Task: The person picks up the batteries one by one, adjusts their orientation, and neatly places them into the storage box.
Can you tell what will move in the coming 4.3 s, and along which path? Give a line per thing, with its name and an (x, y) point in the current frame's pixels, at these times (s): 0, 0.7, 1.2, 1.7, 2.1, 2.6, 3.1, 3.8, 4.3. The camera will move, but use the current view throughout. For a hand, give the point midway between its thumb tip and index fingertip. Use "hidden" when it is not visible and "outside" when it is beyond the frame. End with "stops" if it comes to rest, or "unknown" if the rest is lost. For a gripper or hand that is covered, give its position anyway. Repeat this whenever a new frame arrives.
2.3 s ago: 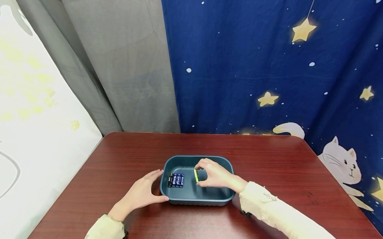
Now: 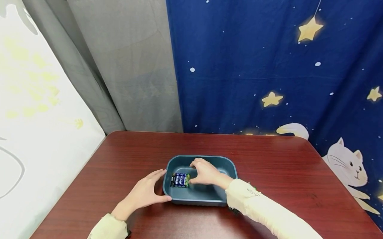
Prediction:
blue battery: (261, 202) (261, 202) (261, 202) (261, 202) (261, 202) (261, 202) (262, 202) (251, 178) (233, 169)
right hand: (186, 176) (213, 171) (241, 173) (254, 184) (257, 197) (257, 205) (258, 204) (247, 181) (228, 171)

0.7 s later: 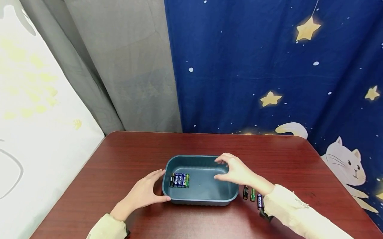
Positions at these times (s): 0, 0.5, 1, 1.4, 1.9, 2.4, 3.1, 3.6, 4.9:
blue battery: (260, 202) (260, 202) (260, 202) (260, 202) (260, 202) (261, 201) (249, 178) (231, 168) (200, 176)
right hand: (211, 171) (240, 172) (253, 183) (255, 196) (256, 204) (257, 203) (246, 180) (226, 170) (195, 177)

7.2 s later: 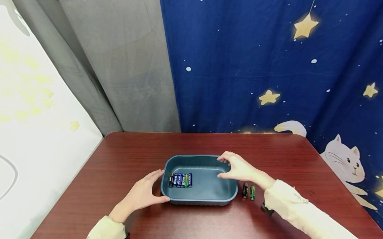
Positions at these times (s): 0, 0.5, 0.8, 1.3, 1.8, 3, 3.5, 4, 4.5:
green battery: (253, 193) (253, 193) (253, 193) (253, 193) (252, 192) (246, 172) (225, 164) (207, 166) (197, 174)
right hand: (214, 169) (234, 168) (244, 175) (249, 191) (248, 196) (242, 174) (221, 166) (203, 169) (192, 176)

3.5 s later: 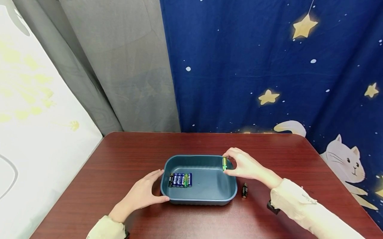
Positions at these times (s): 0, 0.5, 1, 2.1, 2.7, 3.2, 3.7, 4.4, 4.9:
green battery: (224, 164) (206, 166) (196, 174) (194, 179) (197, 180) stops
right hand: (220, 166) (202, 168) (192, 175) (188, 180) (205, 170) (230, 163) (242, 179) (242, 193) (242, 191)

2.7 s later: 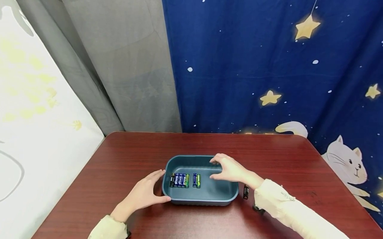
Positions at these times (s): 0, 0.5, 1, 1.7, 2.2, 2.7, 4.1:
black battery: (246, 192) (246, 192) (246, 192) (246, 191) (247, 190) (247, 191) (208, 176)
right hand: (207, 171) (232, 164) (244, 179) (244, 194) (244, 192) (243, 193) (204, 177)

